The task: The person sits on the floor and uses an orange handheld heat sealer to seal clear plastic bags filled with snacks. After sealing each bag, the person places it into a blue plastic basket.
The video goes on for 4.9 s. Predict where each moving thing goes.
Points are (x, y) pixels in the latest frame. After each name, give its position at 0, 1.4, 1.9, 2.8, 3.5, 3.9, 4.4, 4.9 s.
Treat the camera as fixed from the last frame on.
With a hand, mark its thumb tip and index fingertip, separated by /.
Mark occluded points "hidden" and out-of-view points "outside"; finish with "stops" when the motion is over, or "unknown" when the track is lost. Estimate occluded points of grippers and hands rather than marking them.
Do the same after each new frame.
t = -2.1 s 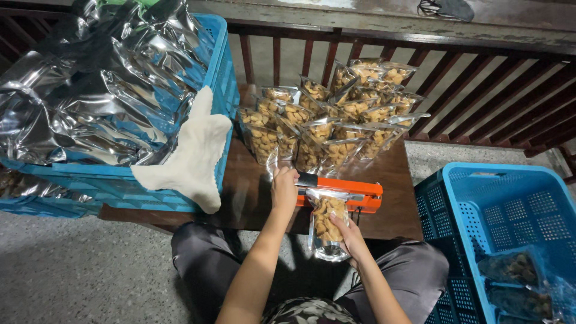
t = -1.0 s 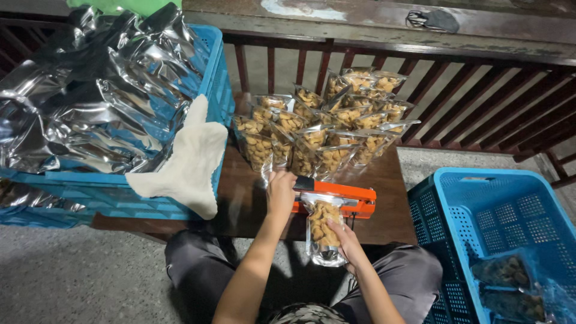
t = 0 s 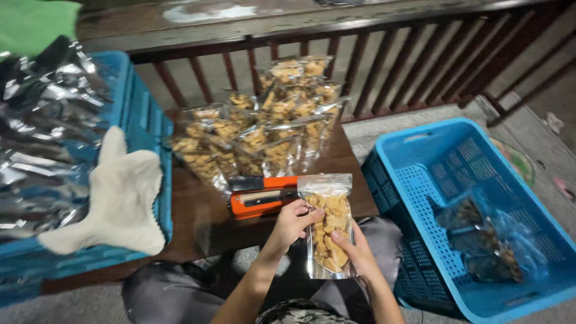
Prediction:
orange heat sealer: (275, 195) (275, 195) (275, 195) (275, 195) (292, 194) stops
clear snack bag: (328, 226) (448, 197) stops
clear snack bag: (311, 140) (311, 140) (311, 140) (319, 137) (288, 242) (286, 228) stops
left hand: (320, 211)/(321, 205) (444, 200)/(446, 190) (444, 193)/(444, 187) (321, 115)/(326, 112) (248, 186)/(246, 179) (237, 194)/(239, 191) stops
right hand: (334, 234)/(336, 216) (441, 197)/(449, 198) (439, 195)/(437, 195) (335, 148)/(357, 125) (286, 228)/(283, 221) (284, 217)/(280, 217) (283, 215)/(282, 212) (282, 216)/(284, 212)

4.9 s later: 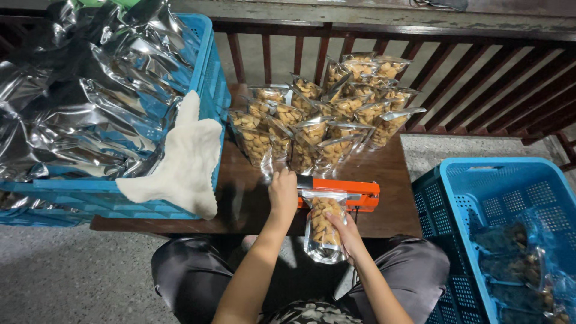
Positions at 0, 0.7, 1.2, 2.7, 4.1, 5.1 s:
orange heat sealer: (335, 194) (335, 194) (335, 194) (322, 195) stops
clear snack bag: (326, 226) (325, 226) (324, 225) (387, 235) (491, 223) (495, 222)
clear snack bag: (334, 153) (334, 153) (334, 153) (334, 153) (334, 153) (353, 159)
left hand: (289, 179)/(292, 179) (289, 179)/(292, 180) (289, 180)/(292, 179) (379, 233)/(375, 209) (484, 222)/(487, 218) (359, 133)/(366, 133)
right hand: (329, 214)/(328, 210) (329, 214)/(328, 210) (328, 214)/(330, 211) (392, 238)/(403, 220) (491, 227)/(489, 231) (361, 171)/(379, 137)

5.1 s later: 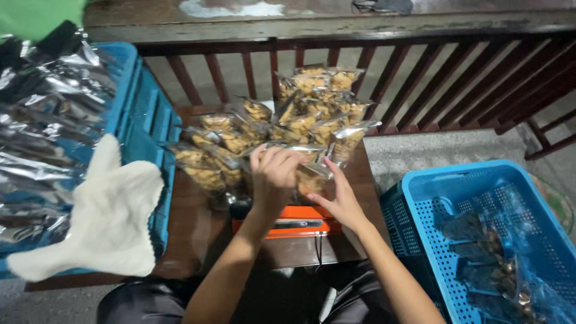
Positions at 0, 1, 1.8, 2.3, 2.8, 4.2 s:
orange heat sealer: (286, 221) (300, 214) (300, 216) (302, 217) (301, 216) (289, 214)
clear snack bag: (311, 178) (289, 250) (289, 253) (289, 255) (288, 258) (284, 260)
left hand: (295, 162)/(303, 161) (240, 207)/(249, 199) (241, 210)/(247, 203) (240, 209)/(246, 205) (241, 210)/(247, 205) (242, 224)/(233, 205)
right hand: (310, 197)/(327, 158) (287, 249)/(280, 244) (288, 250)/(282, 244) (290, 250)/(284, 248) (289, 253)/(282, 249) (291, 255)/(278, 256)

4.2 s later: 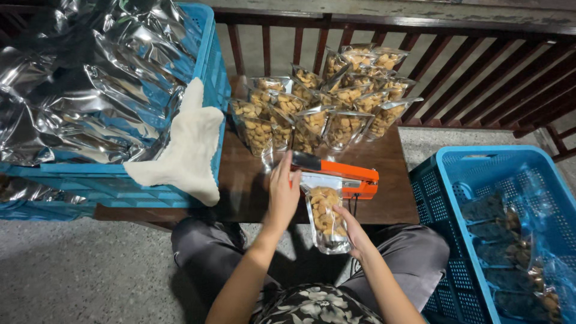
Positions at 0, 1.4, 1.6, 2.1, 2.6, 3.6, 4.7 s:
clear snack bag: (327, 213) (491, 192) (481, 189) stops
clear snack bag: (345, 130) (345, 130) (345, 130) (345, 130) (345, 130) (370, 148) (333, 213)
left hand: (298, 174)/(290, 158) (483, 196)/(474, 177) (473, 190)/(467, 179) (467, 197)/(465, 187) (494, 171)/(497, 168) (361, 106)/(367, 88) (298, 173)/(303, 167)
right hand: (335, 207)/(321, 210) (488, 203)/(496, 198) (479, 198)/(486, 194) (478, 192)/(476, 200) (485, 178)/(479, 178) (369, 156)/(382, 133) (342, 202)/(331, 201)

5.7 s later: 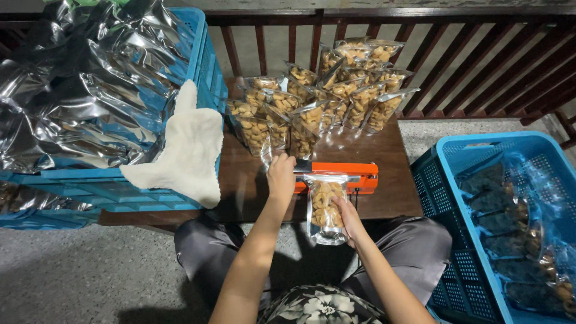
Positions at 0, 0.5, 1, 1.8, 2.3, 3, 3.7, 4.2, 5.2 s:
clear snack bag: (327, 208) (327, 209) (327, 209) (329, 210) (344, 217) (427, 198) (496, 185) (483, 175) hidden
left hand: (290, 169)/(294, 165) (289, 170)/(294, 165) (289, 170)/(294, 165) (289, 167)/(294, 163) (324, 201)/(322, 195) (419, 202)/(417, 168) (486, 176)/(482, 174) (482, 174)/(472, 170) (401, 125)/(401, 119)
right hand: (335, 199)/(328, 197) (335, 199)/(328, 197) (334, 199)/(328, 198) (337, 199)/(328, 199) (356, 210)/(345, 201) (426, 215)/(436, 195) (487, 189)/(504, 190) (470, 180)/(483, 183) (421, 142)/(422, 136)

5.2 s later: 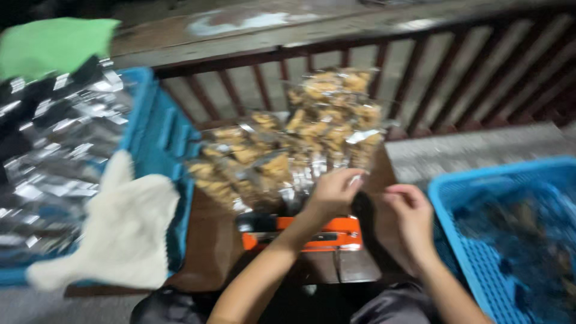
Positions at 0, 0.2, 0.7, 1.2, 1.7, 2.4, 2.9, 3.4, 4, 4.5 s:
orange heat sealer: (301, 233) (301, 233) (301, 233) (301, 233) (311, 239) stops
clear snack bag: (282, 182) (282, 182) (283, 189) (317, 217) (313, 281) (313, 271) stops
left hand: (358, 183)/(359, 174) (258, 185)/(266, 170) (240, 184)/(245, 179) (239, 195)/(235, 176) (254, 237)/(255, 237) stops
right hand: (390, 198)/(390, 191) (299, 202)/(299, 193) (276, 195)/(276, 186) (292, 255)/(311, 221) (308, 288)/(306, 280) (308, 274)/(307, 268) (310, 274)/(311, 270) stops

